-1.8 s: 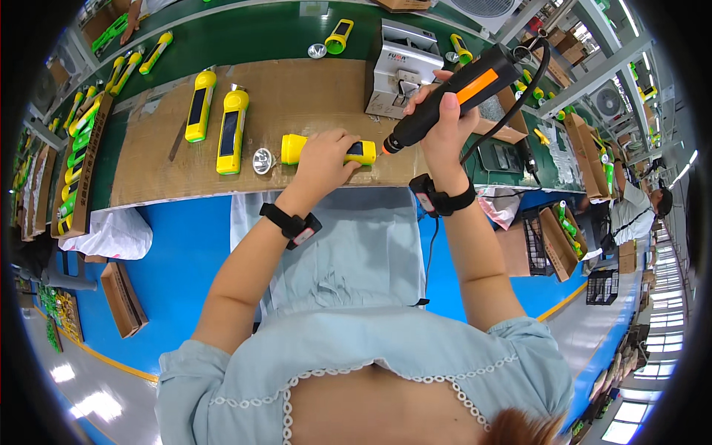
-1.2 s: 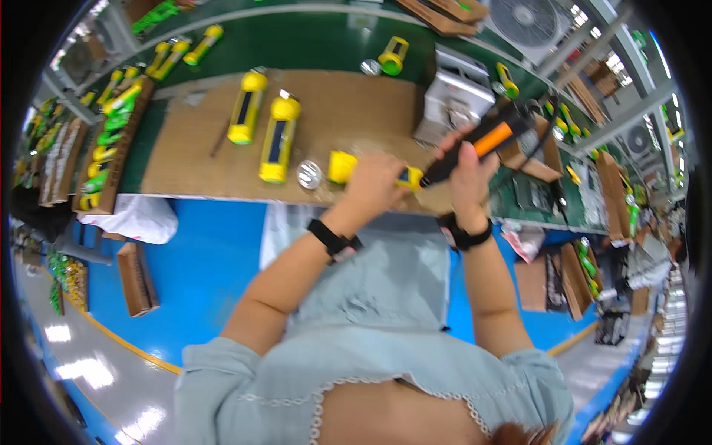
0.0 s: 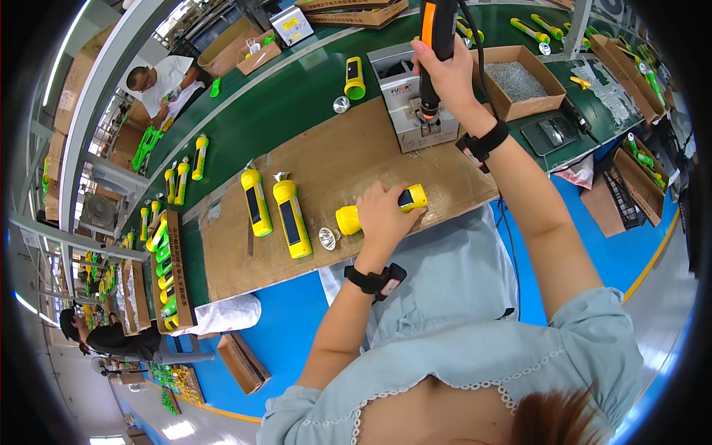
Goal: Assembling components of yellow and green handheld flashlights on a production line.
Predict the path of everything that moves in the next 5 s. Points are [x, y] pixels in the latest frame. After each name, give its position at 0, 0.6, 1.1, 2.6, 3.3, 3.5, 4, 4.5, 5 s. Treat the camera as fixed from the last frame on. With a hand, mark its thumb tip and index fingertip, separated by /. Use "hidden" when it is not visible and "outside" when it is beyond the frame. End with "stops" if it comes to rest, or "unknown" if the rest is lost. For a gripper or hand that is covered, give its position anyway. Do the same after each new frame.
black and orange electric screwdriver: [436, 39] [440, 55] [434, 51] [419, 90] [409, 101] [411, 106] [409, 106] [423, 91] [430, 39]
right hand: [408, 42]/[419, 42] [415, 52]/[423, 53] [408, 49]/[418, 50] [391, 101]/[399, 95] [385, 115]/[393, 106] [388, 117]/[396, 111] [390, 118]/[395, 119] [394, 98]/[403, 91] [407, 29]/[419, 32]

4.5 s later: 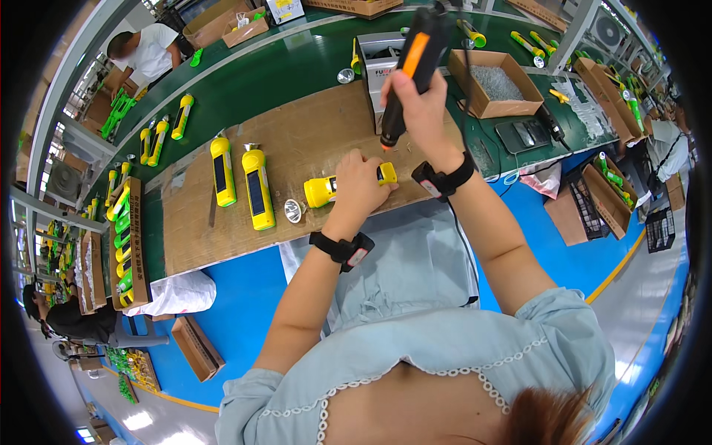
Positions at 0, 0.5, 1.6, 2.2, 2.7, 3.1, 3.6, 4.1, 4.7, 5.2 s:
black and orange electric screwdriver: [413, 72] [427, 29] [423, 32] [433, 43] [453, 31] [423, 33] [417, 79] [368, 109] [349, 112] [350, 110]
left hand: [393, 183]/[381, 161] [396, 185]/[385, 163] [345, 198]/[329, 178] [386, 150]/[377, 134] [380, 90]/[377, 85] [369, 81]/[356, 69] [357, 203]/[340, 178] [361, 197]/[342, 176] stops
right hand: [385, 74]/[393, 70] [408, 16]/[417, 21] [400, 26]/[411, 29] [423, 27]/[412, 37] [430, 22]/[437, 26] [400, 31]/[411, 30] [395, 78]/[392, 76] [346, 119]/[343, 106] [325, 129]/[331, 118] [319, 133]/[330, 115]

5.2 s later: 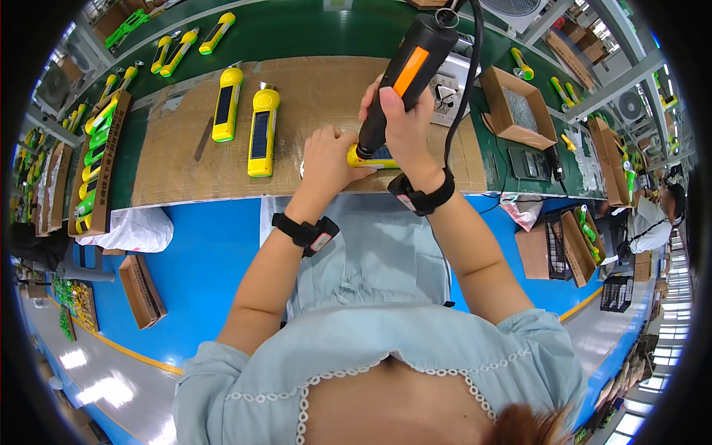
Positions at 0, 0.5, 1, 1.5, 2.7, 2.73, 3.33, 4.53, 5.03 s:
black and orange electric screwdriver: [408, 80] [508, 52] [501, 41] [493, 53] [393, 64] [393, 64] [460, 59] [527, 101] [509, 52]
yellow solar flashlight: [372, 157] [377, 156] [380, 158] [379, 161] [371, 157] [371, 156] [380, 156] [409, 18] [409, 18]
yellow solar flashlight: [263, 132] [263, 132] [263, 132] [263, 132] [263, 132] [263, 132] [263, 132] [264, 126] [344, 157]
left hand: [367, 171]/[359, 143] [369, 169]/[355, 144] [368, 172]/[352, 143] [358, 174]/[355, 145] [349, 171]/[349, 139] [349, 171]/[349, 139] [348, 179]/[347, 150] [292, 155]/[275, 137] [366, 190]/[367, 156]
right hand: [370, 90]/[384, 77] [500, 33]/[497, 39] [489, 23]/[497, 32] [489, 34]/[480, 41] [364, 69]/[371, 65] [363, 70]/[372, 65] [477, 62]/[433, 43] [514, 97]/[514, 88] [498, 38]/[500, 43]

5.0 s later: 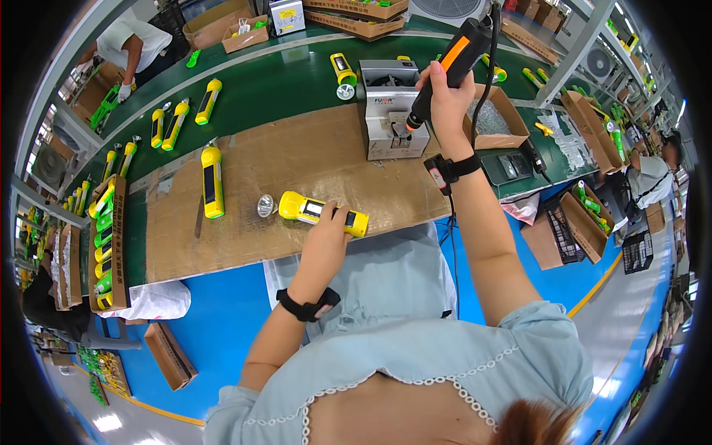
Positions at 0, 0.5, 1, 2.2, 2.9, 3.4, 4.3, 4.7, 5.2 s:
black and orange electric screwdriver: [448, 70] [436, 69] [453, 126] [460, 116] [438, 82] [440, 70] [444, 120] [427, 124] [453, 116]
yellow solar flashlight: [323, 214] [356, 206] stops
left hand: [350, 238]/[344, 208] [391, 215]/[377, 192] [393, 209]/[376, 192] [395, 211]/[376, 195] [395, 211]/[377, 194] [395, 212]/[377, 193] [394, 211]/[376, 194] [393, 213]/[376, 195] [392, 188]/[387, 178]
right hand: [432, 62]/[438, 64] [413, 65]/[422, 65] [439, 129]/[433, 118] [447, 113]/[439, 102] [425, 71]/[427, 74] [419, 62]/[428, 65] [427, 118]/[427, 116] [408, 126]/[414, 122] [453, 113]/[435, 102]

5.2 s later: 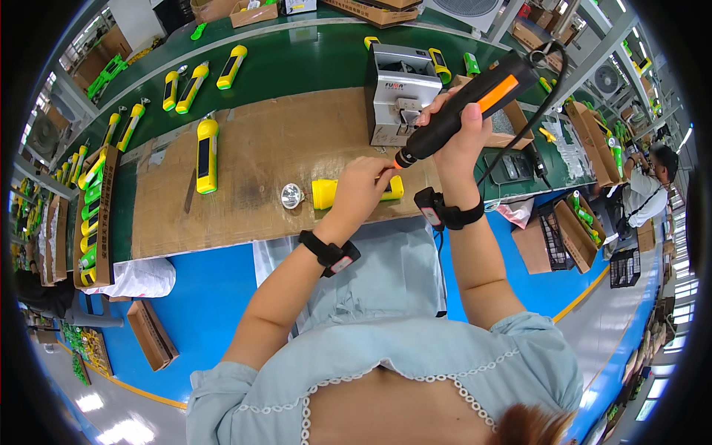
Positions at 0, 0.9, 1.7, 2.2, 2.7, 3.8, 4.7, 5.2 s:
black and orange electric screwdriver: [469, 108] [451, 64] [460, 115] [435, 114] [484, 86] [486, 102] [399, 118] [374, 126]
left hand: [395, 176]/[390, 164] [395, 203]/[388, 178] [394, 202]/[390, 178] [393, 201]/[388, 178] [391, 200]/[385, 176] [405, 177]/[407, 168] [346, 204]/[336, 178] [347, 204]/[337, 179]
right hand: [472, 104]/[451, 92] [429, 58]/[436, 60] [446, 116]/[440, 107] [411, 118]/[417, 113] [474, 81]/[466, 73] [474, 102]/[466, 93] [399, 129]/[380, 105] [359, 137]/[355, 121]

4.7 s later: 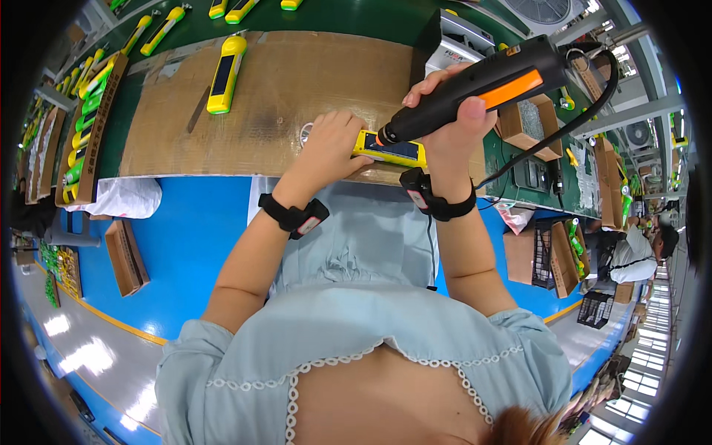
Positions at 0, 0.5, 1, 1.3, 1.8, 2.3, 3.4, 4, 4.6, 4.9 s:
black and orange electric screwdriver: [473, 91] [442, 90] [430, 85] [510, 83] [540, 66] [515, 64] [452, 68] [422, 63] [478, 106] [536, 112]
yellow solar flashlight: [378, 146] [380, 150] [377, 148] [386, 146] [384, 149] [390, 147] [389, 146] [381, 148] [372, 178] [329, 135]
left hand: [367, 160]/[365, 130] [368, 161]/[366, 131] [367, 158]/[364, 128] [366, 160]/[364, 127] [421, 169]/[423, 144] [419, 154]/[418, 124] [381, 161]/[373, 130] [363, 160]/[367, 128] [348, 191]/[351, 157] [318, 162]/[304, 133]
right hand: [475, 102]/[452, 71] [426, 95]/[419, 77] [399, 95]/[402, 88] [516, 78]/[492, 58] [530, 49]/[533, 54] [505, 45]/[504, 51] [443, 57]/[434, 54] [394, 71]/[400, 65] [463, 143]/[439, 91] [543, 141]/[510, 97]

